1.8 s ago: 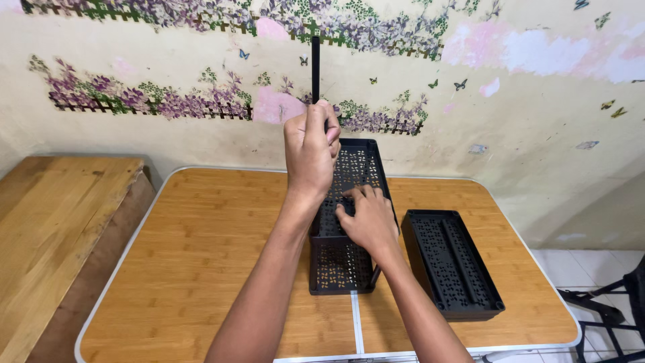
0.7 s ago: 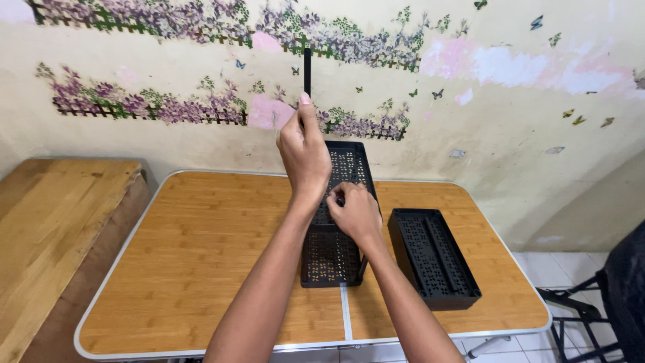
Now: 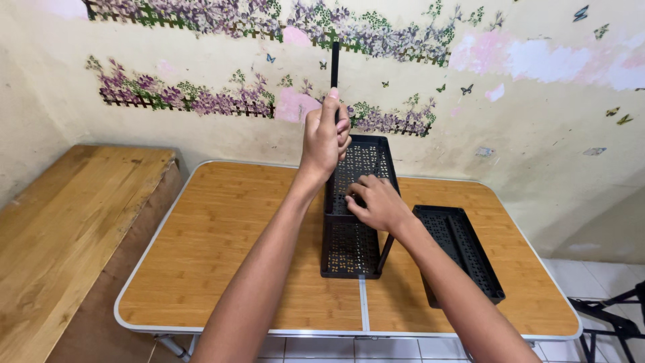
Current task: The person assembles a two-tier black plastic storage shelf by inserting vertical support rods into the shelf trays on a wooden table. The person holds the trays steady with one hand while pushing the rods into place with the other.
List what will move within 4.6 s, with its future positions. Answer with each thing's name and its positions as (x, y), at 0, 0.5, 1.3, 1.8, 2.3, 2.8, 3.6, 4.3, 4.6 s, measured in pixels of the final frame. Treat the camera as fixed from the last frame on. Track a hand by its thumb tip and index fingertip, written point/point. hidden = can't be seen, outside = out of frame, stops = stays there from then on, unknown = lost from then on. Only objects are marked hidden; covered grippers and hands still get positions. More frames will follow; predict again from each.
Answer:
left hand: (329, 90)/(335, 130) (333, 92)/(328, 129) (332, 86)/(339, 122) (334, 82)/(343, 112) (329, 86)/(337, 120) (324, 83)/(331, 119) (326, 88)/(331, 119) (334, 91)/(341, 115) (317, 81)/(328, 123)
right hand: (349, 200)/(352, 193) (367, 197)/(367, 187) (369, 189)/(374, 180) (371, 186)/(376, 182) (369, 185)/(374, 184) stops

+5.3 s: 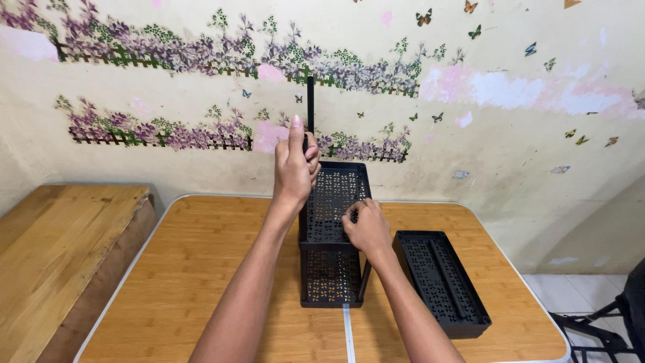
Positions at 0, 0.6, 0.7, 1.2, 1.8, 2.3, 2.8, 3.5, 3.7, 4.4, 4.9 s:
left hand: (294, 120)/(307, 159) (306, 131)/(312, 160) (305, 129)/(309, 163) (308, 126)/(304, 159) (308, 126)/(313, 130) (310, 138)/(310, 155) (300, 139)/(312, 162) (306, 141)/(320, 132) (308, 147)/(307, 118) (315, 159)/(314, 127) (308, 129)/(314, 150)

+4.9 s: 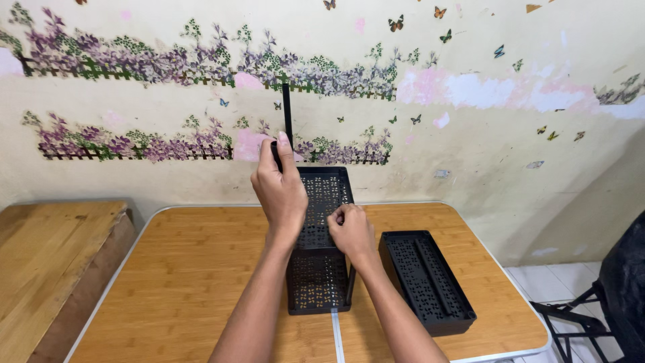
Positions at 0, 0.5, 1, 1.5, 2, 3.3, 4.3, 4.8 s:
left hand: (283, 137)/(290, 157) (276, 134)/(285, 172) (279, 134)/(286, 170) (280, 136)/(289, 142) (287, 176)/(278, 128) (308, 161)/(310, 148) (313, 178)/(310, 166) (305, 175)/(304, 162)

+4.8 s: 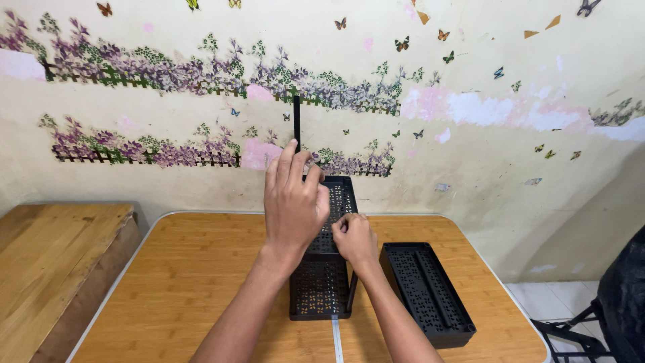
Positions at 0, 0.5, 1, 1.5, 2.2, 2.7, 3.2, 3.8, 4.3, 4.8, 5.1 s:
black plastic support rod: hidden hidden hidden hidden (290, 206) (290, 205) (290, 205) (290, 208) (290, 209) (291, 214) (289, 224)
left hand: (314, 184)/(314, 171) (313, 184)/(311, 170) (311, 181)/(310, 171) (307, 162)/(308, 156) (285, 145)/(303, 158) (285, 140)/(288, 167) (285, 143)/(293, 165) (282, 147)/(294, 174) (286, 146)/(291, 176) (287, 148)/(292, 182) (285, 156)/(292, 191)

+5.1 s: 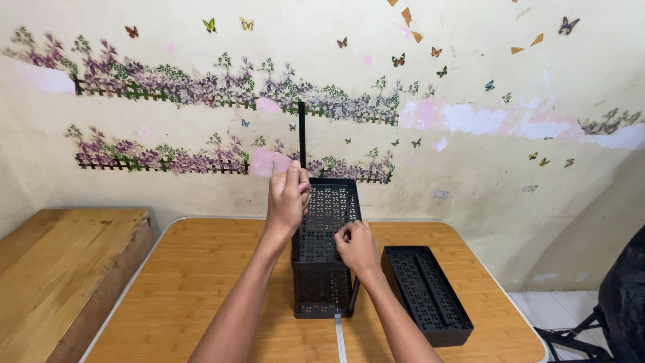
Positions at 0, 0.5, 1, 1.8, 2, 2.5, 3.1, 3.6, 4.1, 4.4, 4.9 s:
black plastic support rod: (295, 222) hidden hidden (297, 210) (298, 209) (297, 211) (297, 213) (290, 235) (288, 230) (286, 228) (284, 223)
black two-tier plastic shelf: (326, 250) (326, 248) (327, 247) (325, 251) (325, 250) (326, 249) (327, 249) (323, 267) stops
left hand: (293, 161)/(299, 192) (289, 165)/(302, 197) (289, 161)/(299, 192) (292, 148)/(297, 181) (293, 146)/(302, 175) (296, 148)/(307, 178) (294, 150)/(297, 183) (289, 164)/(293, 196) (280, 156)/(298, 186) (281, 154)/(300, 181) (288, 152)/(293, 191)
right hand: (339, 233)/(343, 237) (345, 232)/(353, 233) (345, 231)/(352, 233) (343, 228)/(352, 231) (343, 226)/(352, 229) (345, 231)/(356, 225) (349, 232)/(365, 214) (347, 242)/(364, 228) (346, 247)/(357, 225) (329, 248)/(331, 237) (323, 251)/(333, 233)

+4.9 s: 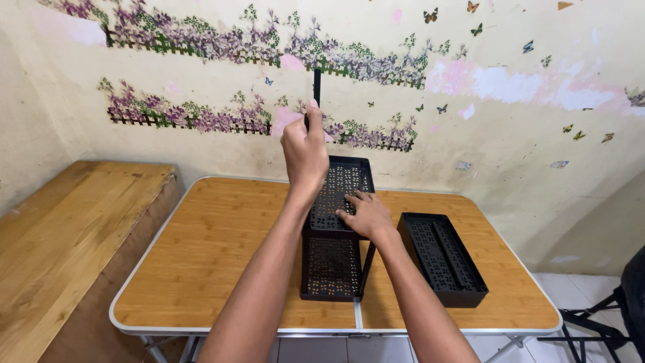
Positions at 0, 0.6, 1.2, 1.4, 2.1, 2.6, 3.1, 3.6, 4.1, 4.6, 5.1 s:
left hand: (312, 105)/(316, 146) (309, 101)/(312, 136) (309, 103)/(315, 136) (307, 103)/(313, 131) (311, 96)/(315, 131) (312, 101)/(304, 128) (311, 102)/(319, 122) (311, 100)/(315, 144) (302, 97)/(312, 138) (305, 102)/(319, 140) (301, 104)/(311, 140)

